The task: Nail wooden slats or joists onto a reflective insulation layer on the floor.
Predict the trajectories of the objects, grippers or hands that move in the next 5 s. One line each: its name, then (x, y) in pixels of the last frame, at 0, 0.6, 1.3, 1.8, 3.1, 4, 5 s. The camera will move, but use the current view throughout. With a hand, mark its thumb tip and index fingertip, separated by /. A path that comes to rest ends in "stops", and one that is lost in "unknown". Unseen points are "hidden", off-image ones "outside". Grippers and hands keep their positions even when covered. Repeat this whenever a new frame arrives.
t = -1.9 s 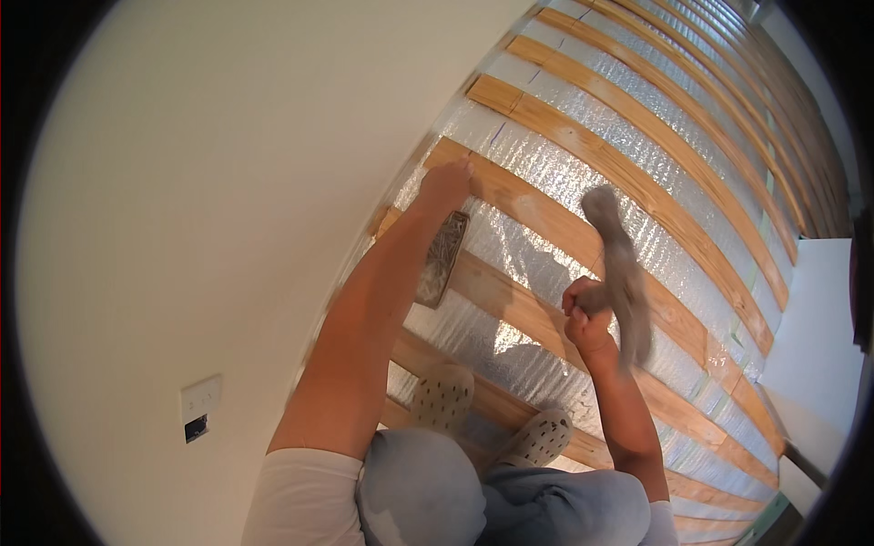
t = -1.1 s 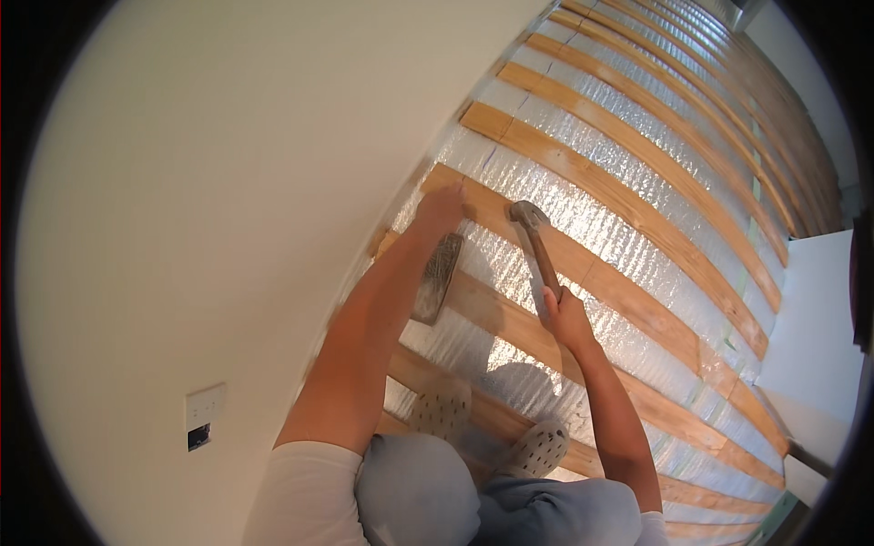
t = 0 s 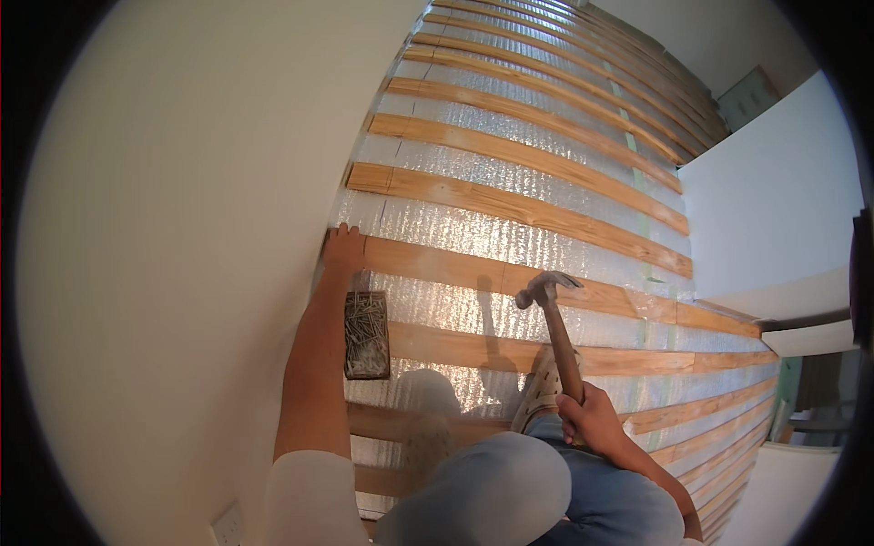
claw hammer with wooden handle: (560, 341) (470, 309) (463, 308) (488, 301) (487, 290) (496, 296) (484, 277)
rectangular box of nails: (366, 334) (366, 334) (375, 322) (399, 254) (409, 256) (392, 254) (392, 254)
left hand: (356, 250)/(352, 241) (341, 297)/(326, 280) (354, 332)/(324, 284) (386, 261)/(348, 221) (375, 285)/(370, 275) (420, 197)/(418, 194) (425, 198)/(425, 196)
right hand: (560, 399)/(563, 407) (466, 345)/(468, 354) (477, 343)/(480, 347) (491, 338)/(497, 340) (489, 333)/(489, 331) (496, 333)/(501, 335) (497, 312)/(504, 308)

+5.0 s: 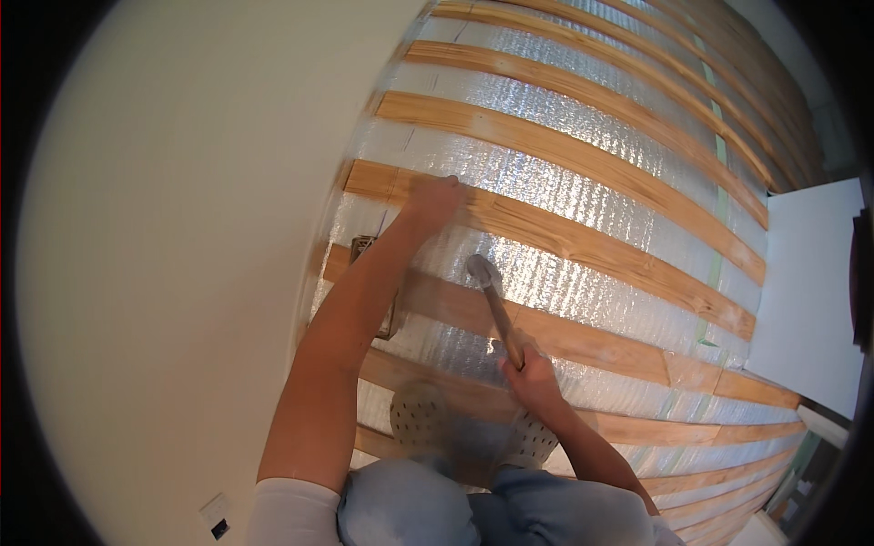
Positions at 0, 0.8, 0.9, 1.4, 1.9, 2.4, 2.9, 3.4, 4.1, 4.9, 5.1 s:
claw hammer with wooden handle: (501, 314) (501, 222) (506, 232) (513, 266) (491, 288) (495, 294) (496, 302) (502, 298) (505, 208) (626, 236) (502, 230)
steel nail: hidden hidden hidden hidden hidden hidden (428, 192) (444, 197) (452, 195) hidden hidden
left hand: (450, 201)/(452, 197) (404, 203)/(409, 182) (404, 203)/(410, 182) (392, 206)/(392, 198) (357, 253)/(356, 249) (348, 234)/(346, 231) (434, 196)/(434, 191) (449, 200)/(446, 196) (448, 198)/(445, 191) (387, 193)/(385, 183) (394, 194)/(392, 181)
right hand: (504, 361)/(517, 354) (507, 266)/(509, 276) (508, 270)/(512, 277) (518, 302)/(526, 307) (494, 325)/(499, 329) (495, 334)/(503, 336) (500, 340)/(510, 337) (504, 340)/(513, 338) (506, 268)/(511, 277) (530, 273)/(523, 260) (508, 267)/(519, 274)

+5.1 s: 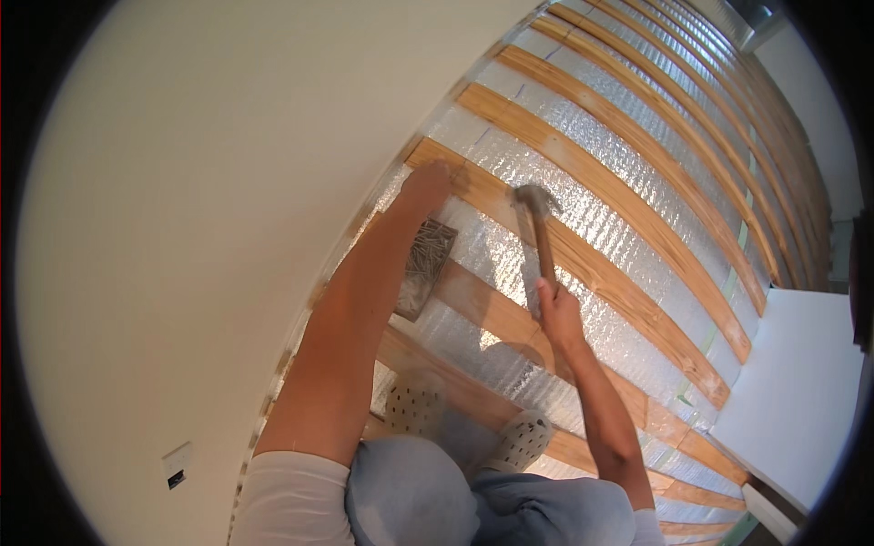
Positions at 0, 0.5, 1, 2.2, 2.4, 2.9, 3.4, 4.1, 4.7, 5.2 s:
claw hammer with wooden handle: (544, 248) (555, 236) (562, 226) (543, 251) (565, 307) (580, 405) (586, 330) (559, 267) (553, 283) (566, 282)
rectangular box of nails: (425, 268) (425, 268) (425, 268) (425, 268) (425, 268) (425, 268) (425, 268) (435, 255) (489, 214) (497, 165)
left hand: (444, 181)/(444, 167) (451, 186)/(451, 170) (432, 180)/(431, 161) (440, 185)/(439, 168) (457, 174)/(455, 171) (429, 162)/(439, 149) (420, 169)/(428, 151) (429, 293)/(395, 227) (434, 253)/(417, 190) (443, 185)/(429, 147)
right hand: (542, 284)/(545, 293) (557, 280)/(558, 286) (564, 276)/(557, 289) (546, 290)/(549, 302) (558, 342)/(549, 365) (555, 441)/(542, 459) (562, 369)/(554, 385) (551, 313)/(557, 317) (555, 326)/(561, 322) (572, 311)/(578, 307)

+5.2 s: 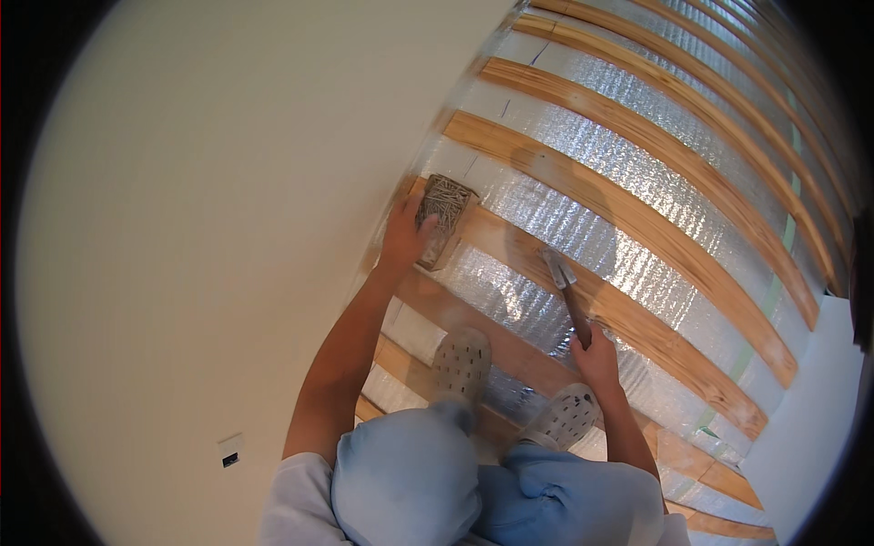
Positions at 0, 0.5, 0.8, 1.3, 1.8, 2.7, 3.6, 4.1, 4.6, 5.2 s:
claw hammer with wooden handle: (572, 307) (573, 307) (569, 311) (567, 309) (559, 318) (584, 203) (583, 215) (577, 251) (583, 249) (583, 255)
steel nail: hidden hidden hidden hidden hidden hidden hidden hidden (459, 206) (532, 148)
left hand: (438, 222)/(421, 188) (430, 252)/(433, 246) (432, 257)/(431, 253) (437, 237)/(443, 226) (534, 153)/(531, 152) (516, 156)/(521, 145) (486, 156)/(493, 150) (451, 208)/(454, 198) (456, 209)/(450, 203) (535, 154)/(531, 149)
right hand: (575, 338)/(585, 332) (572, 340)/(583, 337) (565, 343)/(577, 344) (561, 345)/(574, 344) (551, 357)/(562, 361) (588, 252)/(589, 267) (587, 247)/(592, 264) (581, 287)/(589, 293) (589, 286)/(588, 295) (588, 290)/(590, 294)

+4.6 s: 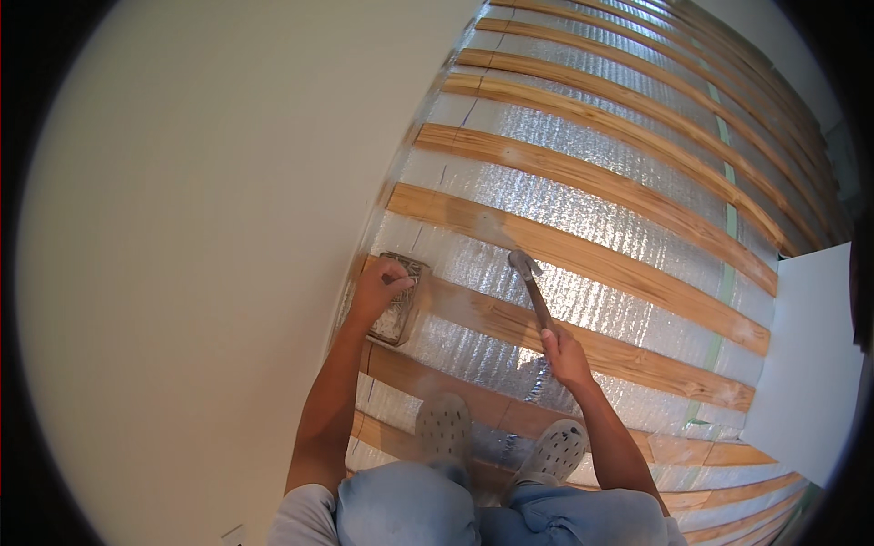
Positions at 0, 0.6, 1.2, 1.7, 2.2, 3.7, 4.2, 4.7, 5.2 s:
claw hammer with wooden handle: (535, 298) (537, 303) (533, 276) (556, 214) (525, 215) (528, 245) (519, 234) (546, 276) (662, 371)
steel nail: (411, 280) (471, 211) (482, 214) (480, 212) hidden hidden hidden hidden hidden
left hand: (409, 283)/(402, 279) (475, 215)/(471, 211) (485, 218)/(476, 203) (481, 218)/(476, 204) (420, 228)/(418, 209) (427, 225)/(430, 207) (415, 232)/(418, 213) (417, 222)/(418, 209) (412, 205)/(410, 182)
right hand: (547, 331)/(549, 338) (548, 335)/(550, 336) (539, 316)/(544, 325) (548, 279)/(545, 283) (523, 270)/(528, 280) (543, 274)/(547, 284) (533, 268)/(538, 271) (554, 306)/(559, 326) (671, 404)/(673, 420)

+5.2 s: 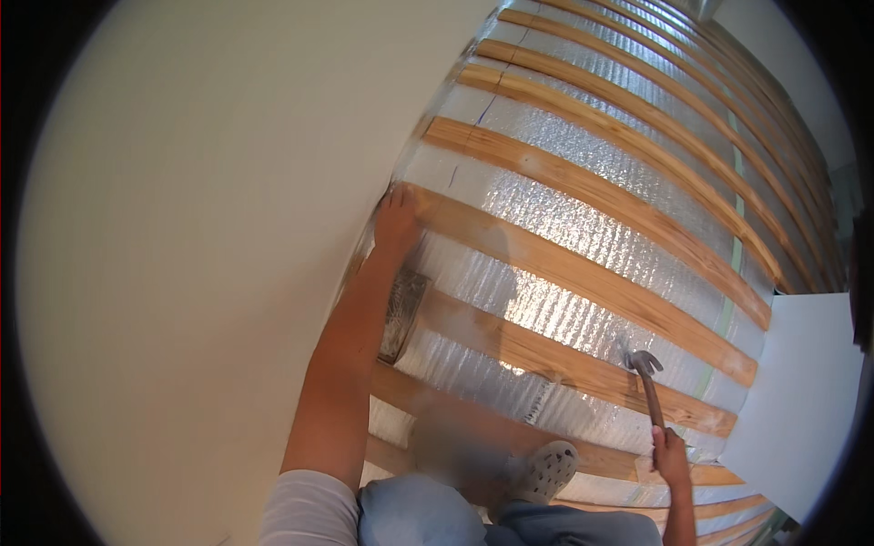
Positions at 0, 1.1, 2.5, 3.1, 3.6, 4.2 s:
claw hammer with wooden handle: (651, 397) (654, 371) (674, 366) (673, 359) (673, 356) (644, 400)
left hand: (412, 214)/(411, 188) (400, 217)/(389, 199) (383, 283)/(369, 279) (353, 315)/(354, 312) (366, 312)/(360, 306) (406, 333)/(365, 289)
right hand: (658, 429)/(658, 444) (672, 391)/(688, 396) (687, 385)/(707, 391) (692, 380)/(711, 382) (690, 373)/(712, 375) (646, 427)/(651, 429)

